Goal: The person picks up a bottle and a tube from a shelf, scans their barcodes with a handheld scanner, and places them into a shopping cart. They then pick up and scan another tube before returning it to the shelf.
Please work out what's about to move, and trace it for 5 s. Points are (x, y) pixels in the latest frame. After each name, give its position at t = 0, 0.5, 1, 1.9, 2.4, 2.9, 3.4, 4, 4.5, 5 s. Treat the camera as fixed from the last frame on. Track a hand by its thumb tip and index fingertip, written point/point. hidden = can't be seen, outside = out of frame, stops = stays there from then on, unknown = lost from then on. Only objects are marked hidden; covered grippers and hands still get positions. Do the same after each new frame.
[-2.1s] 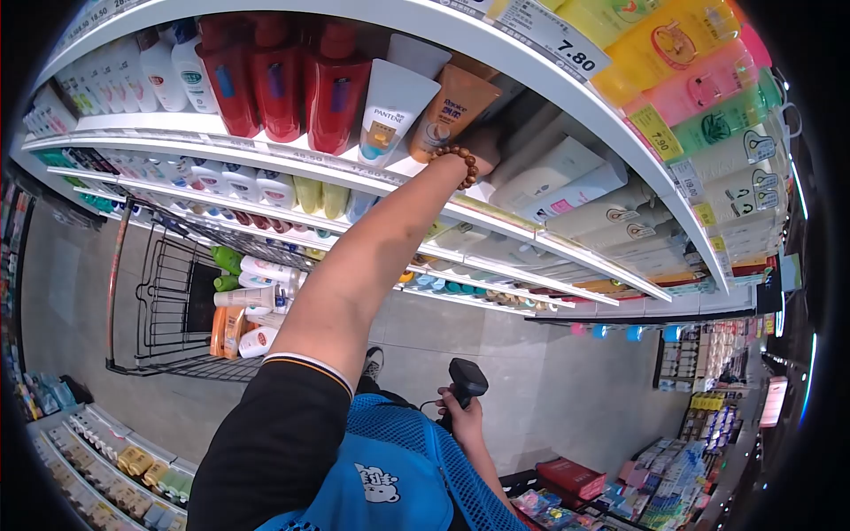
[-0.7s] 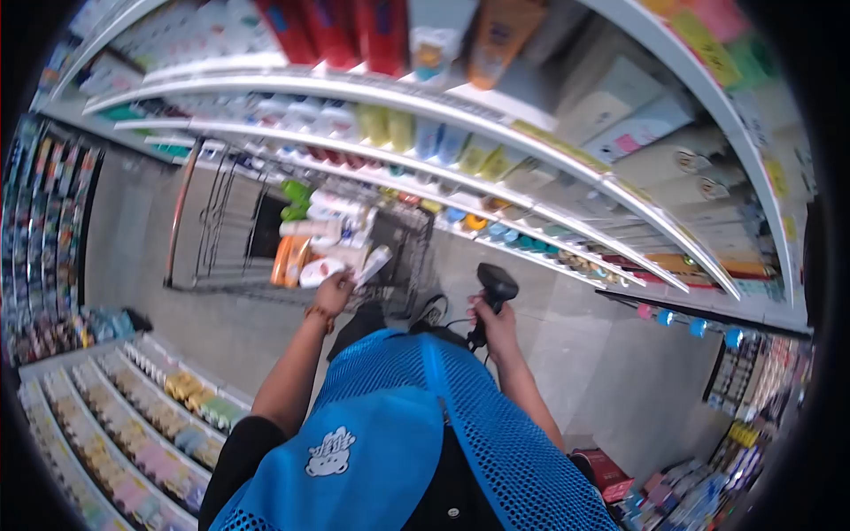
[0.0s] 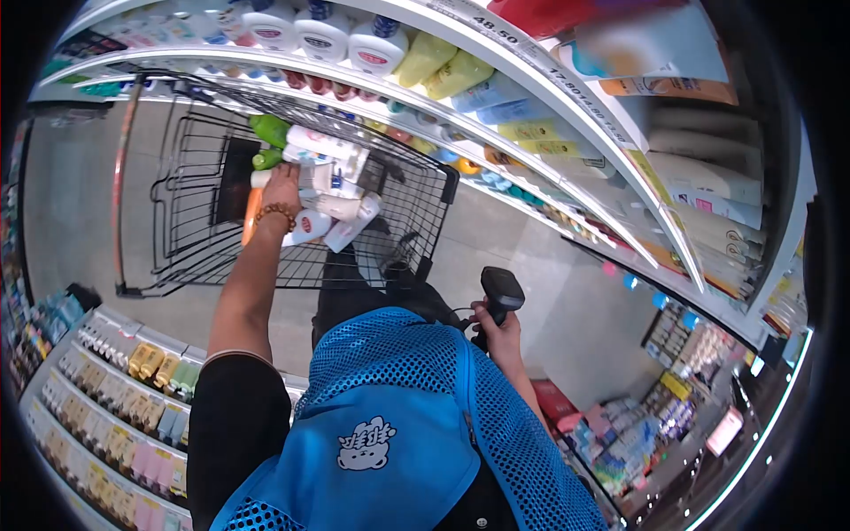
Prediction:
black handheld barcode scanner: (499, 292) (489, 304) (499, 254) (587, 291) (599, 315) (558, 313) (571, 312) (592, 294) (603, 315) (605, 334)
white squeeze tube with dark print: (276, 178) (303, 171) (404, 210) (583, 284) (584, 244) (519, 205) (539, 207) (563, 279) (608, 296) (618, 309)
left hand: (295, 200)/(295, 168) (300, 187)/(300, 167) (396, 190)/(407, 196) (566, 309)/(558, 246) (568, 288)/(571, 222) (510, 257)/(515, 204) (519, 262)/(530, 211) (534, 313)/(554, 270) (587, 326)/(601, 286) (738, 218)/(757, 202)
right hand: (480, 309)/(482, 304) (465, 321)/(466, 319) (472, 284)/(476, 266) (565, 312)/(560, 300) (575, 346)/(573, 331) (541, 357)/(540, 335) (549, 355)/(549, 334) (559, 320)/(565, 296) (571, 349)/(577, 301) (576, 361)/(588, 318)

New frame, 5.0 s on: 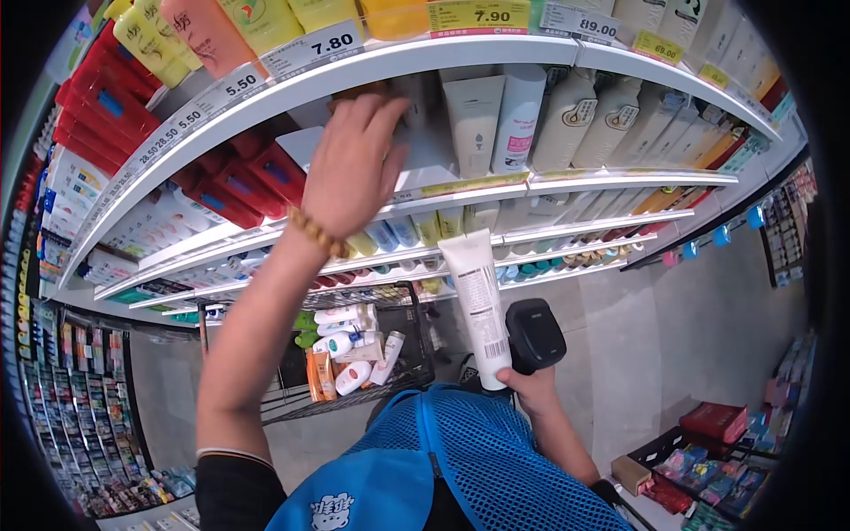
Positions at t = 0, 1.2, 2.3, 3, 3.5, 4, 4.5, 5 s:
black handheld barcode scanner: (534, 335) (522, 356) (520, 356) (520, 356) (520, 355) (519, 354) (527, 348) (524, 324)
white squeeze tube with dark print: (479, 305) (478, 331) (474, 333) (473, 333) (473, 333) (471, 332) (479, 323) (454, 288)
white squeeze tube: (414, 101) (397, 108) (409, 109) (415, 110) stops
left hand: (403, 150)/(402, 116) (375, 34)/(394, 17) (422, 44)/(448, 33) (429, 60)/(446, 50) (428, 73)/(438, 61) (409, 77)/(412, 63) (387, 78)/(385, 62) (404, 303)/(435, 280)
right hand: (495, 376)/(510, 331) (485, 392)/(502, 359) (483, 391)/(500, 358) (484, 391)/(499, 360) (485, 390)/(503, 356) (484, 386)/(500, 356) (490, 383)/(508, 347) (479, 367)/(496, 322)

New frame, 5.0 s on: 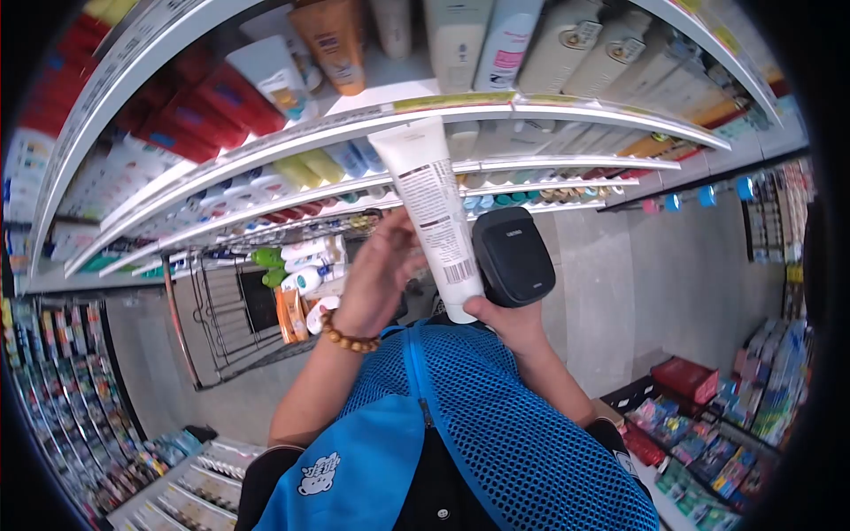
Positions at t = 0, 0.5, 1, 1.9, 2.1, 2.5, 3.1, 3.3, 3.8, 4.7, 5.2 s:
black handheld barcode scanner: (513, 256) (468, 294) (456, 321) (499, 278) (521, 267) (511, 258) (520, 268) (527, 267) stops
white squeeze tube with dark print: (433, 212) (353, 238) (364, 230) (390, 247) (417, 264) (440, 232) (385, 45) (382, 46) (391, 36) (393, 28) (394, 29)
left hand: (375, 229)/(410, 203) (334, 245)/(371, 222) (348, 244)/(382, 218) (367, 261)/(404, 224) (358, 268)/(380, 207) (377, 180)/(385, 176) (358, 8)/outside (368, 6)/(369, 1) (373, 6)/(379, 2) outside outside
right hand: (462, 304)/(480, 253) (459, 338)/(461, 327) (454, 370)/(451, 351) (449, 331)/(463, 293) (482, 309)/(486, 274) (513, 274)/(481, 262) (513, 276)/(500, 270) (519, 276)/(506, 272) stops

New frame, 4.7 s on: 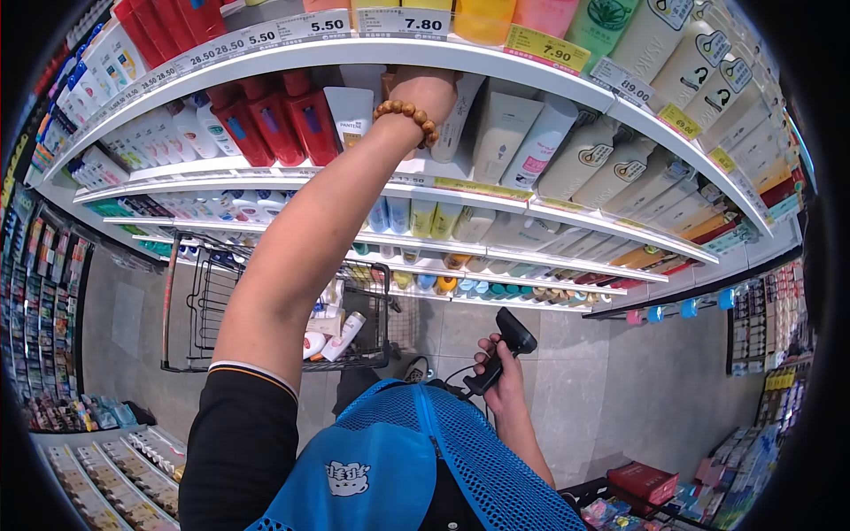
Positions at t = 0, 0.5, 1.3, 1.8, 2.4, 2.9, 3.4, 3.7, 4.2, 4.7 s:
left hand: (457, 74)/(451, 62) (451, 63)/(440, 50) (458, 63)/(441, 51) (452, 62)/(439, 52) (458, 64)/(442, 49) (454, 65)/(440, 49) (454, 63)/(439, 48) (454, 63)/(438, 47) (447, 62)/(435, 50) (460, 67)/(443, 49)

